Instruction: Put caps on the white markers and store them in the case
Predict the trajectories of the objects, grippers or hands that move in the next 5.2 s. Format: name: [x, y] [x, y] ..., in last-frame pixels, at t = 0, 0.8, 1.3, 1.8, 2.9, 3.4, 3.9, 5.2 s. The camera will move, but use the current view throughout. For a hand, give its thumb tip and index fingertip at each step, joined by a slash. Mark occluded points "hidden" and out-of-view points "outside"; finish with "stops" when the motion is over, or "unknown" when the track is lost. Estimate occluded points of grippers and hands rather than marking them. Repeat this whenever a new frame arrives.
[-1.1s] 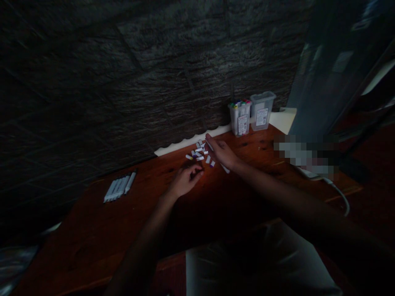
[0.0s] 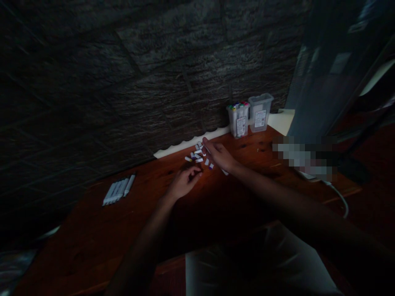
right hand: [205, 138]/[204, 154] [203, 139]/[203, 155] [203, 139]/[203, 155] [203, 141]/[203, 156] [202, 142]/[202, 157] [201, 143]/[202, 158] [200, 143]/[201, 159] [195, 150]/[199, 163]

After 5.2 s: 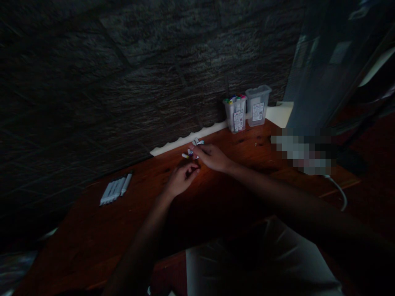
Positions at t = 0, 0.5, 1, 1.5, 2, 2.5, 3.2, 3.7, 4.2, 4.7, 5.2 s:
white marker: hidden hidden [196, 165] [197, 162] [197, 161] [195, 176] [196, 175] [195, 176] stops
left hand: [198, 171]/[200, 169] [198, 172]/[199, 170] [196, 174]/[196, 175] [197, 173]/[194, 177] [197, 173]/[194, 177] [193, 177]/[199, 170] [194, 177]/[200, 171] [192, 178]/[199, 172] [193, 179]/[201, 169] stops
right hand: [191, 147]/[195, 160] [188, 152]/[195, 165] [184, 168]/[192, 174] [186, 164]/[191, 172] [186, 164]/[192, 171] [188, 182]/[193, 181] stops

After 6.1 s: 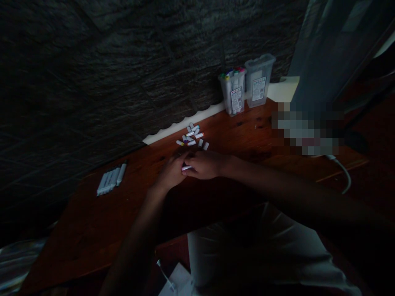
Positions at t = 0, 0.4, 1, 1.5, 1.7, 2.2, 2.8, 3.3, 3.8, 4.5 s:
white marker: [188, 168] [188, 168] [188, 168] [189, 168] [189, 167] [190, 158] [196, 138] [185, 150] [181, 153] [187, 142]
left hand: [189, 167]/[196, 156] [188, 167]/[197, 156] [189, 167]/[197, 156] [188, 169]/[197, 157] [187, 168]/[197, 154] [188, 164]/[192, 162] [176, 149]/[175, 146] [163, 146]/[144, 136] [163, 145]/[142, 134] [157, 143]/[156, 138]
right hand: [184, 173]/[188, 170] [184, 173]/[187, 169] [184, 173]/[187, 169] [184, 174]/[187, 169] [184, 173]/[186, 170] [186, 164]/[185, 164] [190, 144]/[188, 144] [188, 156]/[180, 151] [187, 158]/[183, 157] [193, 147]/[188, 146]

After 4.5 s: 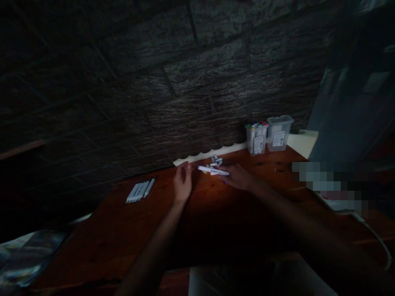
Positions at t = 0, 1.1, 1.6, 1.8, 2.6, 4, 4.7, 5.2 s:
white marker: [214, 171] [224, 161] [222, 161] [219, 165] [217, 169] [208, 186] stops
white marker cap: hidden [214, 178] [207, 177] [195, 171] [200, 171] [195, 186] [195, 189] [199, 188]
left hand: [191, 168]/[190, 163] [212, 183]/[212, 172] [209, 179]/[210, 175] [199, 173]/[199, 169] [202, 173]/[202, 168] [197, 173]/[198, 172] [199, 175]/[201, 174] [200, 173]/[199, 169]
right hand: [219, 176]/[214, 175] [226, 166]/[224, 165] [224, 165]/[222, 165] [222, 169]/[219, 168] [222, 173]/[217, 170] [209, 189]/[207, 187] [209, 192]/[207, 190] [209, 190]/[202, 184]

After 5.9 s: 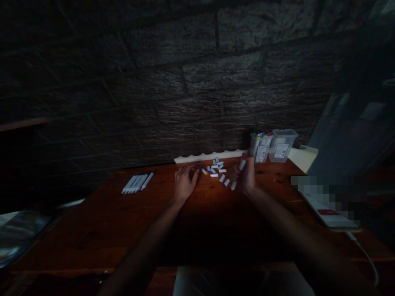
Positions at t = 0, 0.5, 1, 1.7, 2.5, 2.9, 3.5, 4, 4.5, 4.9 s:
white marker: [238, 174] [235, 170] [216, 175] [209, 182] [209, 183] [210, 184] [221, 167] [222, 162] [272, 116] hidden
white marker cap: [243, 164] [235, 154] [206, 171] [196, 180] [197, 183] [198, 183] [214, 160] [215, 156] [261, 128] hidden
left hand: [198, 171]/[197, 169] [201, 172]/[199, 166] [199, 172]/[197, 165] [200, 172]/[200, 171] [204, 173]/[204, 177] [202, 172]/[203, 176] [203, 172]/[188, 154] [200, 171]/[201, 169] stops
right hand: [249, 152]/[241, 173] [232, 155]/[228, 163] [219, 179]/[213, 174] [216, 187]/[209, 182] [218, 186]/[213, 181] [215, 189]/[213, 185] [223, 172]/[221, 172] [223, 167]/[222, 167] [267, 117]/[270, 116] [263, 126]/[273, 115]

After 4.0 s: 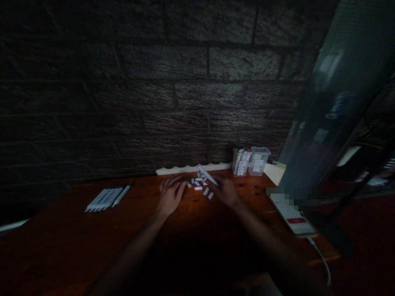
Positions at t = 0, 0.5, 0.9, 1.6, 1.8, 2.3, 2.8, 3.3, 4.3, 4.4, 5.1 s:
white marker: [208, 176] [252, 136] hidden hidden hidden hidden hidden hidden hidden hidden hidden
white marker cap: [201, 169] [243, 146] hidden hidden hidden hidden hidden hidden hidden hidden hidden
white marker: [121, 196] [121, 196] [121, 196] [121, 196] [122, 194] [125, 189] [165, 191] [187, 183] [189, 191] [186, 188] [179, 185]
white cap with purple end: [210, 195] [210, 195] [210, 195] [210, 195] [210, 195] [210, 195] [210, 195] [209, 196] [211, 185] [215, 184] [215, 188]
left hand: [185, 185]/[186, 183] [187, 186]/[189, 186] [186, 185]/[187, 184] [171, 186]/[166, 181] [144, 190]/[134, 188] [139, 192]/[133, 190] [167, 192]/[168, 192] [188, 188]/[190, 179] [192, 192]/[193, 188] [191, 190]/[191, 186] [181, 183]/[180, 181]
right hand: [209, 180]/[207, 180] [248, 137]/[251, 136] [245, 144]/[253, 136] [208, 190]/[208, 187] [208, 190]/[207, 187] [211, 187]/[210, 186] [211, 188]/[209, 187] [208, 201]/[207, 198] [212, 188]/[210, 184] [214, 187]/[212, 183] [215, 191]/[210, 187]

